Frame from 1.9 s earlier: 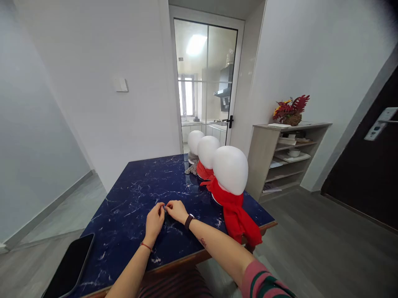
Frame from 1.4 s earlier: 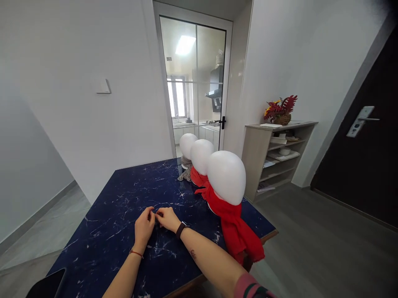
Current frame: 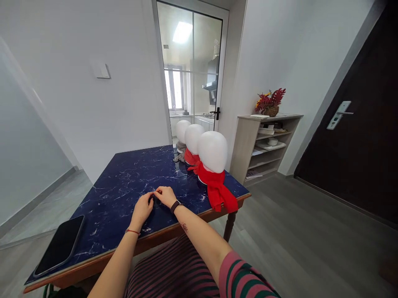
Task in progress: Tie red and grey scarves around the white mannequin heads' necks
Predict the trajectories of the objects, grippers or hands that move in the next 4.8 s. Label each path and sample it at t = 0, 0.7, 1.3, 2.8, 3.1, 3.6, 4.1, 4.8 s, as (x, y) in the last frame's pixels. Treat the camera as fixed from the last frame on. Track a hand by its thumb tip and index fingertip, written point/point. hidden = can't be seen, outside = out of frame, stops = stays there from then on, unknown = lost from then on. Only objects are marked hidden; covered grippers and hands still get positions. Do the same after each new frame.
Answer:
left hand: (152, 198)/(155, 194) (149, 198)/(152, 193) (149, 198)/(150, 198) (145, 198)/(149, 198) (145, 198)/(149, 199) (146, 199)/(147, 197) (156, 197)/(158, 194) (198, 187)/(197, 173)
right hand: (154, 193)/(154, 193) (153, 194)/(153, 197) (153, 194)/(153, 196) (153, 194)/(153, 197) (154, 194)/(153, 197) (154, 195)/(153, 198) (220, 184)/(217, 187) (226, 170)/(224, 170)

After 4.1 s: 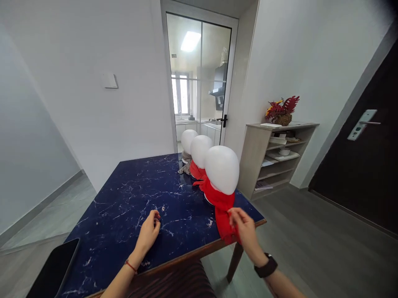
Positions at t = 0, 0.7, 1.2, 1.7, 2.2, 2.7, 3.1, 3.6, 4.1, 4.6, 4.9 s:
white foam mannequin head: (221, 171) (221, 170) (221, 171) (197, 166) (157, 164) (157, 167) (155, 167) (153, 169) stops
bright red scarf: (223, 209) (225, 211) (225, 211) (200, 211) (161, 202) stops
left hand: (158, 219)/(160, 216) (204, 208)/(204, 191) (214, 203)/(205, 186) (190, 198)/(184, 184) (149, 191)/(147, 182) (148, 196)/(145, 183) (149, 195)/(146, 185) (147, 197)/(146, 185) (144, 201)/(142, 185) (141, 201)/(136, 188) (141, 200)/(142, 197)
right hand: (231, 212)/(228, 214) (236, 189)/(233, 187) (231, 190)/(229, 185) (208, 189)/(210, 183) (169, 184)/(171, 178) (166, 187)/(166, 180) (166, 187)/(167, 180) (162, 190)/(166, 180) (166, 193)/(167, 180) stops

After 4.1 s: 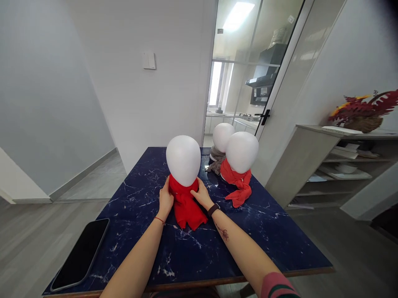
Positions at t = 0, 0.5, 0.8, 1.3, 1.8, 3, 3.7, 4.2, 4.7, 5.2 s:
bright red scarf: (185, 201) (185, 201) (185, 201) (186, 201) (186, 201) (184, 197) (183, 205) (181, 202) (180, 201) (184, 193)
left hand: (170, 194)/(169, 177) (167, 193)/(163, 178) (168, 193)/(169, 190) (174, 200)/(183, 193) (173, 206)/(175, 208) (171, 190)/(173, 197) (179, 198)/(182, 191) (177, 194)/(177, 205) (155, 196)/(155, 191) (157, 194)/(151, 184)
right hand: (193, 191)/(195, 176) (194, 190)/(196, 177) (194, 190)/(196, 177) (196, 188)/(194, 184) (192, 195)/(190, 200) (201, 188)/(197, 192) (200, 188)/(196, 192) (201, 188)/(198, 191) (202, 188)/(198, 189) (206, 184)/(206, 177)

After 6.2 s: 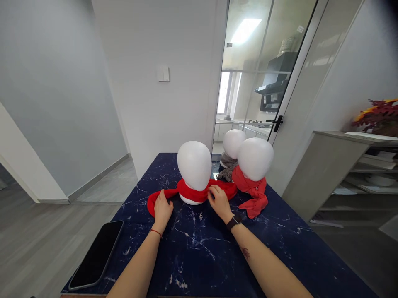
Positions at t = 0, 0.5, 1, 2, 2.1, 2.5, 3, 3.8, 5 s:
bright red scarf: (192, 195) (191, 197) (188, 199) (190, 205) stops
left hand: (169, 200)/(164, 189) (170, 197)/(166, 186) (181, 203)/(183, 200) (181, 204)/(181, 191) (183, 205)/(184, 190) (187, 206)/(191, 204) (185, 206)/(182, 200) (185, 206)/(179, 197) (179, 203)/(180, 197)
right hand: (210, 193)/(206, 190) (199, 203)/(196, 199) (197, 202)/(194, 199) (198, 198)/(198, 202) (197, 200)/(198, 204) (194, 207)/(197, 208) (197, 201)/(198, 204) (199, 200)/(205, 201) (199, 203)/(207, 191)

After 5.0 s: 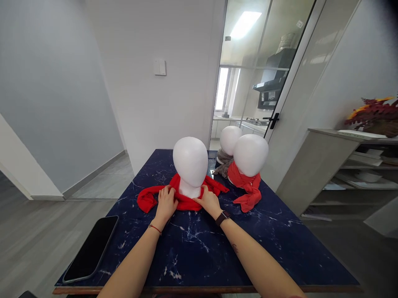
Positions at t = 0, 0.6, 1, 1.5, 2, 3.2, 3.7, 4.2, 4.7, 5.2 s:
white foam mannequin head: (190, 165) (190, 165) (190, 165) (200, 163) (209, 162) (197, 168) (195, 169) (176, 154) (164, 144) (161, 143)
bright red scarf: (185, 203) (183, 195) (186, 202) (181, 198) (179, 198) (171, 207) (171, 207) (181, 201) (184, 193) (184, 192)
left hand: (175, 199)/(176, 193) (191, 209)/(193, 209) (180, 196)/(181, 196) (180, 201)/(183, 200) (172, 192)/(175, 196) (170, 186)/(163, 177) (163, 184)/(166, 181) (181, 198)/(180, 189) stops

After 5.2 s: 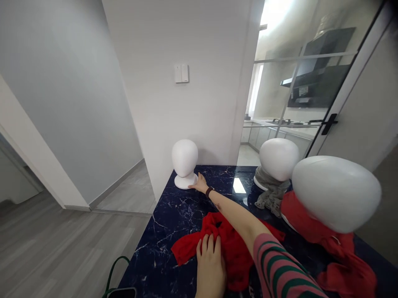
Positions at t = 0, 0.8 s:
bright red scarf: (224, 244) (229, 216)
right hand: (188, 188)/(197, 174) (222, 191)/(220, 186)

